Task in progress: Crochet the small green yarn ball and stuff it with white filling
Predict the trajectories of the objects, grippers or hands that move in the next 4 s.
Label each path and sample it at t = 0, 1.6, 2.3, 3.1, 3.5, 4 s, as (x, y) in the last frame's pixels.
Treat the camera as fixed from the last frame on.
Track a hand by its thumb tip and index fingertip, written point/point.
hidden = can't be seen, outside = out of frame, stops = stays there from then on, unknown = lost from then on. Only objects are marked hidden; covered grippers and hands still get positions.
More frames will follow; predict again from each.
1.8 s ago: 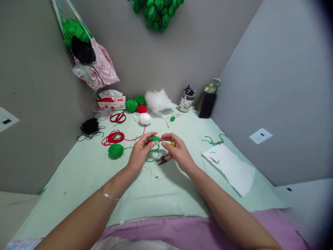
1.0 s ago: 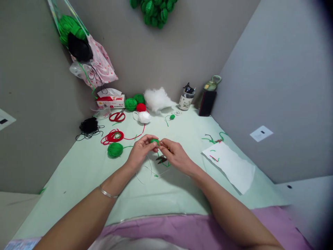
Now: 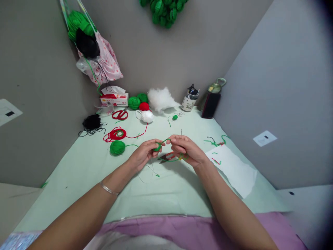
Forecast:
yellow-handled crochet hook: (181, 156) (207, 139) (171, 147) (171, 149) (174, 152) (189, 143)
right hand: (168, 140)/(166, 145) (212, 118)/(211, 122) (156, 148)/(160, 147) (159, 153)/(161, 154) (161, 161)/(164, 161) (192, 124)/(180, 138)

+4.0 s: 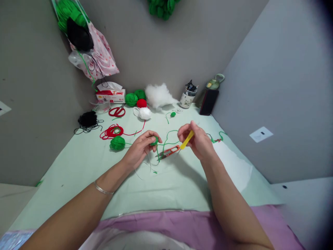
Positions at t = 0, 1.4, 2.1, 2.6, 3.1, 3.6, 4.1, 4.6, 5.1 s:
small green crocheted ball: (154, 142) (154, 145) (155, 144) (156, 145) (154, 145) (155, 146) (156, 148) (159, 148) (164, 146)
yellow-handled crochet hook: (187, 139) (182, 132) (181, 133) (182, 134) (183, 133) (183, 134) (180, 134) (181, 139) (185, 147)
left hand: (158, 138)/(158, 137) (158, 140)/(157, 140) (158, 139)/(157, 140) (160, 140)/(158, 141) (159, 140)/(157, 142) (160, 140)/(158, 142) (161, 142)/(159, 144) (163, 142)/(162, 141) (166, 139)/(165, 139)
right hand: (190, 120)/(178, 135) (177, 130)/(177, 129) (176, 131)/(175, 130) (178, 131)/(176, 130) (180, 130)/(178, 129) (179, 131)/(177, 130) (176, 132)/(175, 131) (170, 137)/(168, 134) (168, 144)/(160, 140)

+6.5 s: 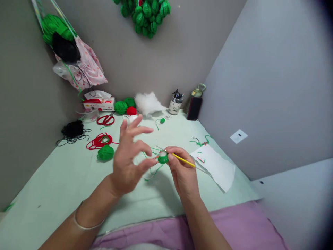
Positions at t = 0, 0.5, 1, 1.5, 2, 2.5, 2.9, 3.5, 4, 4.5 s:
small green crocheted ball: (163, 158) (165, 156) (162, 159) (163, 165) (163, 162) (163, 163) (161, 165) (164, 171) (162, 170) (162, 165)
yellow-handled crochet hook: (183, 160) (184, 160) (181, 166) (181, 168) (180, 162) (188, 165) (188, 165) (192, 153) (193, 166) (195, 166)
left hand: (151, 154)/(150, 155) (166, 160)/(169, 140) (164, 160)/(162, 137) (164, 167)/(163, 160) (166, 166)/(162, 145) (166, 168)/(155, 134) (165, 169)/(158, 134) (165, 175)/(167, 144) (163, 174)/(168, 147) (166, 169)/(162, 142)
right hand: (168, 153)/(168, 152) (170, 152)/(169, 150) (168, 156)/(166, 153) (166, 157)/(163, 152) (167, 153)/(166, 150) (173, 162)/(170, 160) (174, 161)/(169, 160) (185, 154)/(177, 162) (175, 167)/(169, 170) (179, 164)/(172, 165)

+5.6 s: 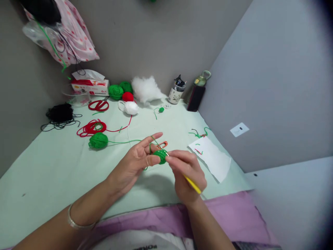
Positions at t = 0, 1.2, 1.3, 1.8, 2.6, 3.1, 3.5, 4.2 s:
small green crocheted ball: (161, 156) (161, 164) (162, 159) (162, 158) (164, 163) (162, 164) (161, 164) (165, 157)
yellow-handled crochet hook: (190, 182) (201, 158) (196, 164) (203, 165) (195, 155) (197, 153) (197, 155) (181, 193)
left hand: (165, 156)/(163, 133) (163, 166)/(169, 141) (166, 164)/(168, 138) (165, 159)/(169, 141) (169, 169)/(171, 146) (165, 169)/(172, 150) (165, 171)/(171, 152) (169, 160)/(169, 144)
right hand: (172, 164)/(166, 158) (187, 160)/(180, 161) (180, 161)/(173, 160) (187, 159)/(183, 156) (182, 156)/(177, 155) (183, 155)/(176, 158) (181, 159)/(173, 162) (168, 167)/(161, 165)

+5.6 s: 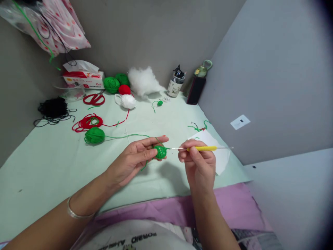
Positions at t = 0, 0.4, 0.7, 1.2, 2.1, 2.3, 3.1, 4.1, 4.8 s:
yellow-handled crochet hook: (201, 149) (189, 151) (181, 144) (180, 144) (174, 136) (172, 137) (169, 141) (173, 138) (169, 138)
left hand: (162, 151)/(168, 139) (164, 159)/(166, 136) (157, 152)/(162, 134) (158, 152)/(156, 128) (159, 147)/(167, 142) (161, 149)/(168, 148) (162, 156)/(162, 161) (163, 157)/(169, 143) (160, 152)/(165, 143)
right hand: (189, 146)/(184, 147) (172, 148)/(167, 147) (168, 142)/(163, 142) (164, 142)/(159, 141) (164, 140)/(161, 147) (163, 142)/(160, 148) (158, 146)/(157, 150) (165, 142)/(163, 146) (159, 141)/(160, 145)

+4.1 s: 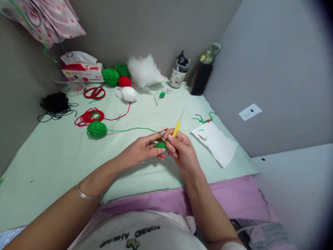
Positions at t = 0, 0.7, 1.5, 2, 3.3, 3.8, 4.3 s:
small green crocheted ball: (160, 146) (156, 144) (155, 141) (154, 143) (176, 154) (174, 153) (168, 147)
yellow-handled crochet hook: (176, 130) (171, 130) (169, 131) (170, 129) (195, 150) (198, 148) (194, 151)
left hand: (165, 150)/(172, 136) (162, 145)/(168, 136) (162, 141)/(167, 135) (161, 141)/(168, 134) (137, 126)/(136, 128) (146, 105)/(138, 138) (159, 152)/(157, 145)
right hand: (167, 134)/(165, 138) (161, 133)/(161, 138) (161, 130)/(161, 136) (161, 129)/(158, 136) (178, 140)/(173, 149) (179, 135)/(169, 147) (173, 136)/(167, 143)

